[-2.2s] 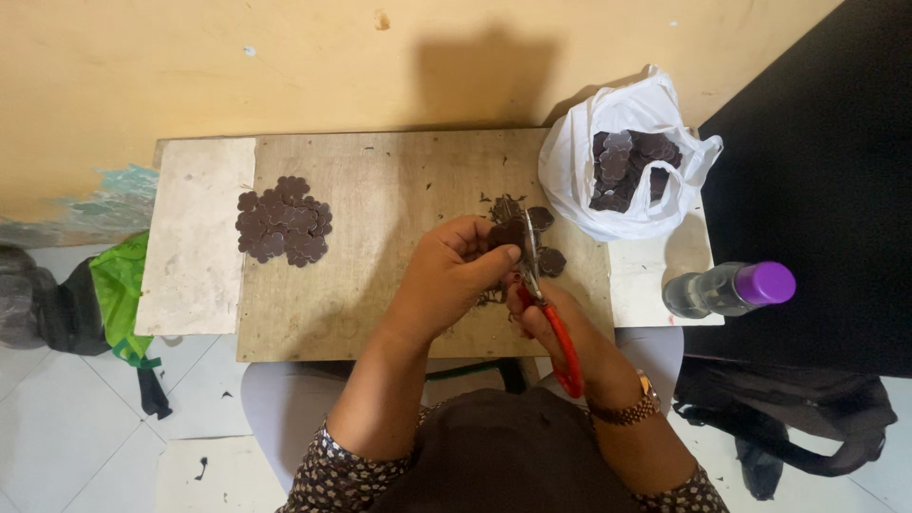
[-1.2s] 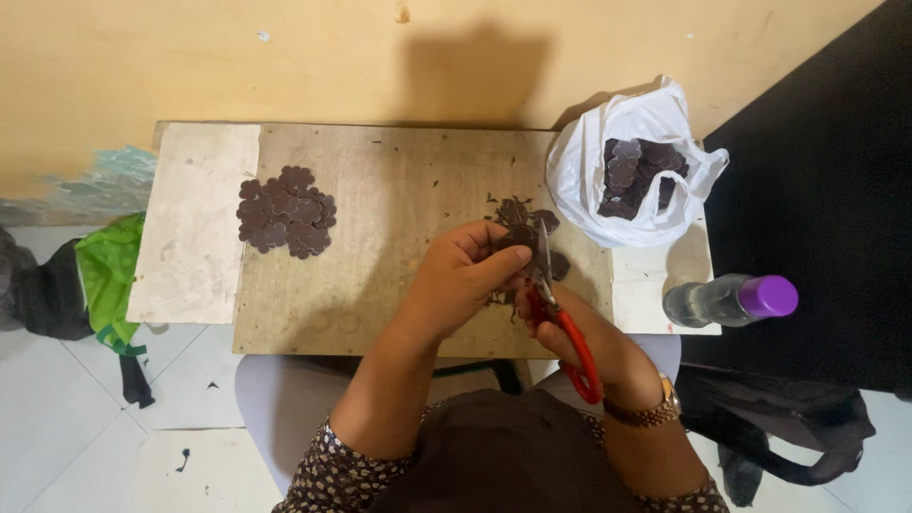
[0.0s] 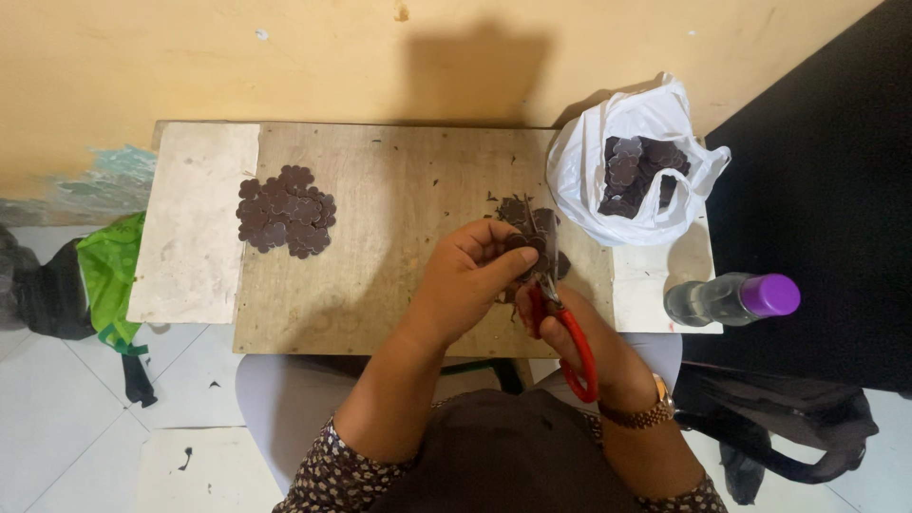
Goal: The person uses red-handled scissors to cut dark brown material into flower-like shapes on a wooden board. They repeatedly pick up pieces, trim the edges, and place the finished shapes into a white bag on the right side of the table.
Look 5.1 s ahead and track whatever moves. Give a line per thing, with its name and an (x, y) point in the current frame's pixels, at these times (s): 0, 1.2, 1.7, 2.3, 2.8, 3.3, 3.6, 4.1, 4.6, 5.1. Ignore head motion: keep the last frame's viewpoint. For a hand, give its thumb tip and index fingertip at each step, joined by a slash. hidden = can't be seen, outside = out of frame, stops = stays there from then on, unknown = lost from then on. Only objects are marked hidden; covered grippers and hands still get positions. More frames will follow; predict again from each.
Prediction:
dark brown flower-shaped piece: (524, 248) (529, 243) (530, 241) (525, 242) (522, 239) (512, 240) (508, 239) (509, 241) (502, 240) (501, 242)
left hand: (528, 254)/(528, 248) (530, 242)/(532, 241) (532, 239)/(532, 240) (525, 238)/(528, 239) (523, 234)/(527, 240) (512, 237)/(517, 236) (509, 237)/(513, 238) stops
right hand: (550, 326)/(527, 322) (541, 303)/(521, 293) (538, 295)/(521, 300) (539, 309)/(513, 304) (533, 294)/(514, 302) (532, 298)/(524, 311) (528, 299)/(525, 312) (530, 306)/(523, 310) (527, 306)/(519, 313) (530, 304)/(524, 320)

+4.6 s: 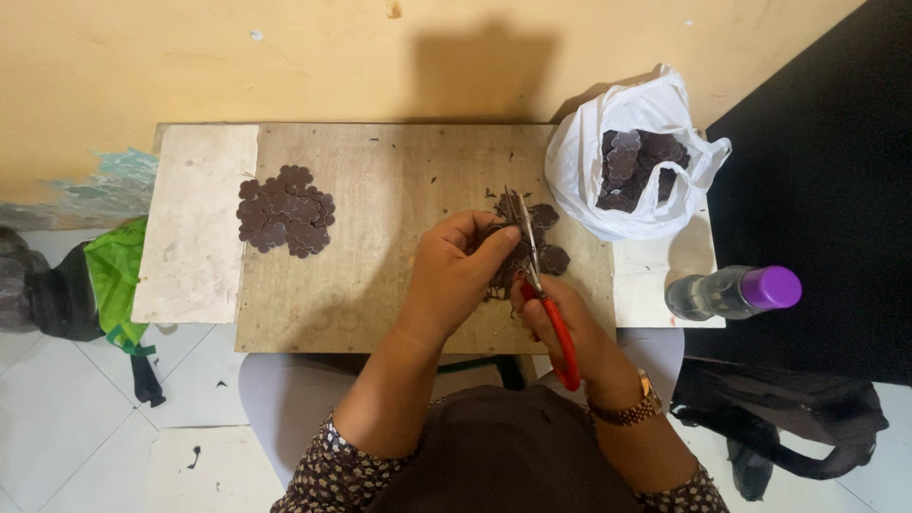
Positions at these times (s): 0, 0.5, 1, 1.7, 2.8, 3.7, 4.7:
dark brown flower-shaped piece: (500, 237) (499, 239) (494, 239) (494, 232) (490, 219) stops
left hand: (511, 232)/(513, 235) (512, 236)/(512, 241) (504, 243)/(507, 239) (507, 239)/(510, 243) (500, 229)/(501, 221) (502, 229)/(502, 216) (499, 237)/(486, 213)

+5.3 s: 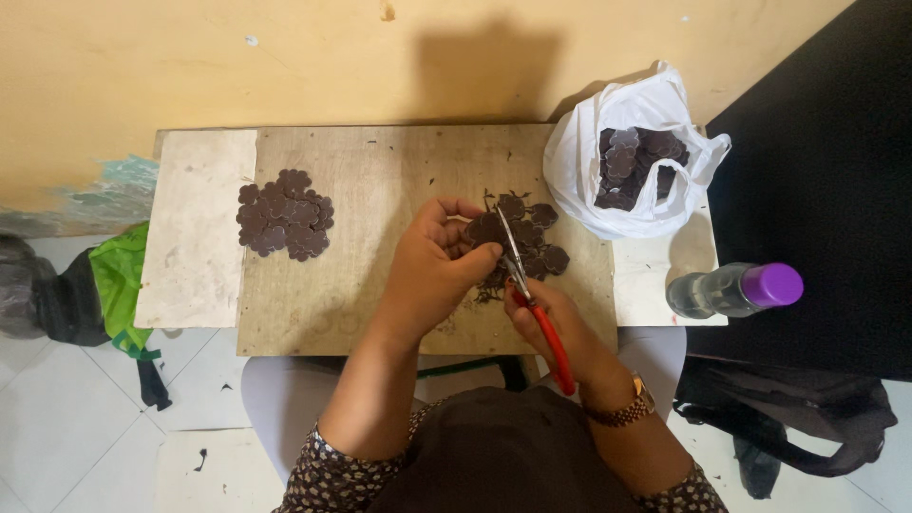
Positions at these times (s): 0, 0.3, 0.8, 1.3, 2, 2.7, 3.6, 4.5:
red-handled scissors: (524, 292) (526, 294) (525, 294) (524, 294) (533, 298) (539, 299) stops
dark brown flower-shaped piece: (487, 231) (487, 231) (485, 232) (492, 240) (503, 249) (513, 247) stops
left hand: (495, 247)/(482, 217) (491, 248)/(477, 214) (492, 248)/(478, 215) (496, 250)/(484, 226) (507, 255)/(500, 246) (511, 250)/(508, 243) (518, 254)/(517, 252) (519, 258)/(518, 257)
right hand: (515, 313)/(514, 318) (519, 311)/(519, 322) (515, 315)/(516, 321) (526, 320)/(507, 318) (535, 327)/(507, 318) (543, 324)/(510, 321) (547, 323)/(529, 325) (534, 315)/(522, 317)

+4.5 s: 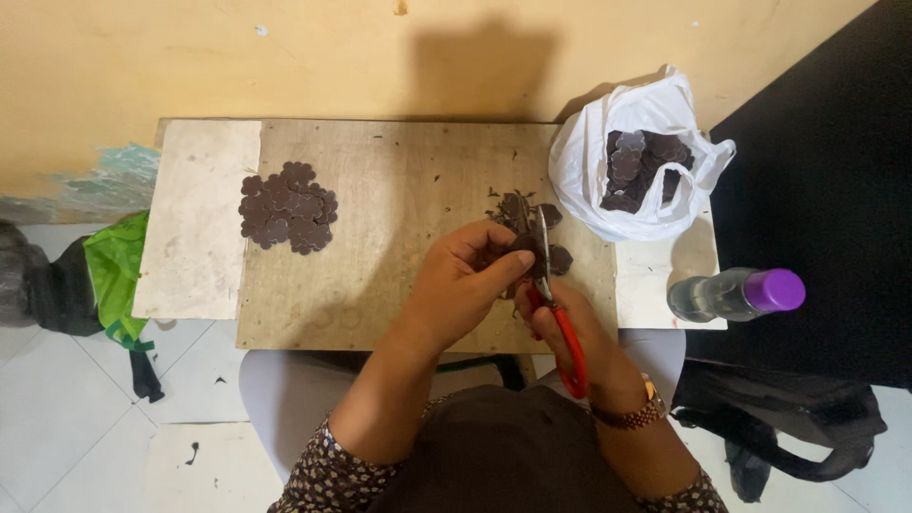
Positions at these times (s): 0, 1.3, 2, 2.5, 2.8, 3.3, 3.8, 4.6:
red-handled scissors: (546, 296) (545, 292) (537, 279) (539, 282) (538, 283) (535, 283) (535, 286) (536, 255)
dark brown flower-shaped piece: (523, 252) (524, 250) (510, 234) (499, 232) (497, 234) (488, 231) (487, 234) (493, 194)
left hand: (525, 258)/(524, 257) (525, 251)/(524, 246) (511, 232)/(510, 227) (504, 229)/(507, 225) (501, 231)/(502, 224) (500, 236)/(496, 221) (499, 241)/(489, 217) (503, 198)/(503, 190)
right hand: (540, 315)/(526, 316) (535, 310)/(522, 318) (530, 290)/(518, 306) (524, 293)/(532, 312) (524, 296)/(534, 313) (523, 294)/(533, 318) (522, 300)/(531, 315) (523, 266)/(518, 282)

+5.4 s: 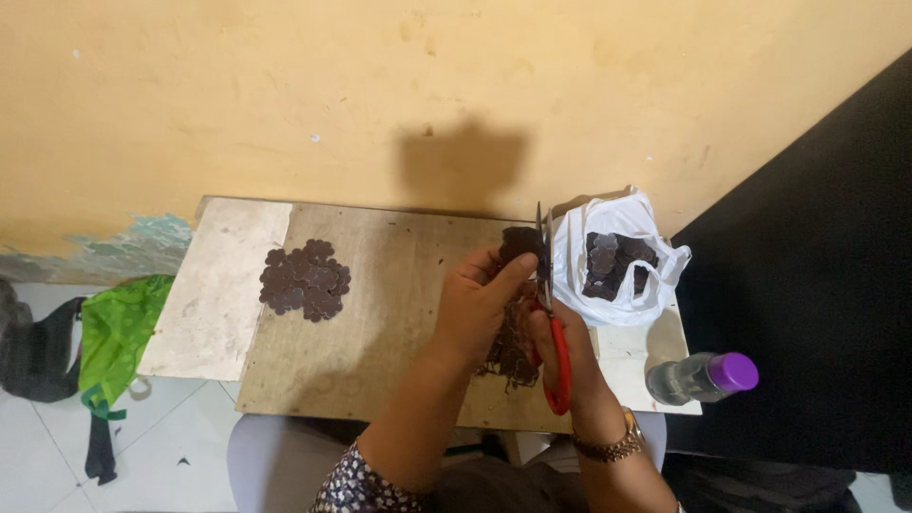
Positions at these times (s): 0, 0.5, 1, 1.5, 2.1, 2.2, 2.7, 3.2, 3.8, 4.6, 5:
red-handled scissors: (547, 305) (547, 325) (547, 328) (538, 337) (522, 342) (521, 342) (521, 342) (521, 343) (531, 347) stops
dark brown flower-shaped piece: (522, 247) (523, 264) (518, 269) (506, 274) (498, 279) (496, 278) (494, 278) (495, 287) (501, 295) stops
left hand: (527, 261)/(530, 258) (524, 276)/(523, 285) (520, 279)/(521, 289) (507, 285)/(509, 290) (496, 290)/(498, 294) (494, 290)/(496, 295) (492, 288)/(494, 295) (496, 295)/(495, 289) (502, 304)/(504, 301) stops
right hand: (541, 315)/(519, 326) (539, 337)/(519, 335) (531, 342)/(524, 346) (524, 345)/(519, 357) (508, 355)/(505, 363) (508, 355)/(504, 363) (508, 353)/(506, 366) (513, 360)/(506, 368) (531, 371)/(511, 369) stops

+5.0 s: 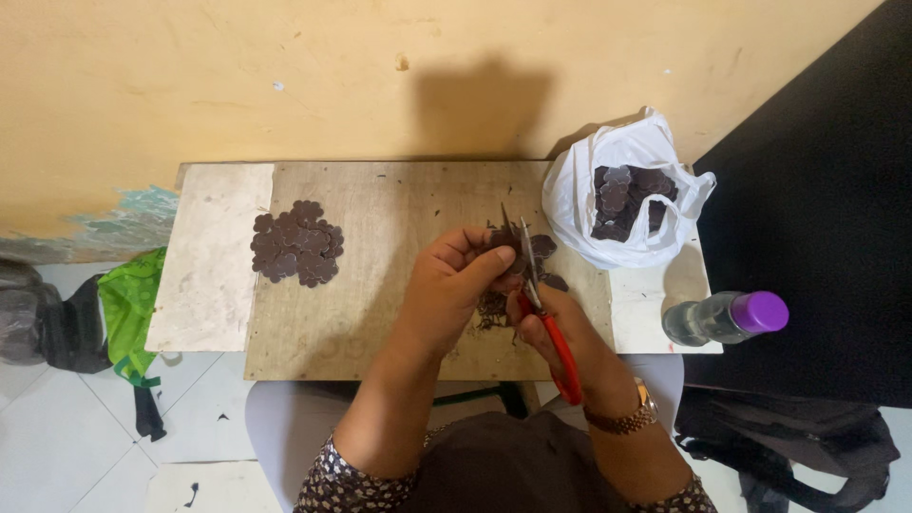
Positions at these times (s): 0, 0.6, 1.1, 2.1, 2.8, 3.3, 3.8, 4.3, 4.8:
red-handled scissors: (536, 299) (534, 299) (538, 292) (533, 289) (524, 296) (531, 291) (514, 301) stops
dark brown flower-shaped piece: (503, 244) (502, 249) (514, 246) (495, 245) (491, 244) (483, 246) (477, 251) stops
left hand: (502, 253)/(508, 246) (504, 253)/(507, 249) (512, 249)/(513, 245) (497, 246)/(500, 243) (495, 250)/(493, 240) (487, 253)/(490, 236) (484, 256)/(468, 218) (488, 258)/(468, 223) (480, 260)/(463, 223)
right hand: (528, 320)/(512, 320) (534, 322)/(517, 326) (525, 306)/(508, 306) (520, 298)/(513, 313) (510, 313)/(504, 321) (514, 305)/(507, 313) (504, 328)/(502, 328) stops

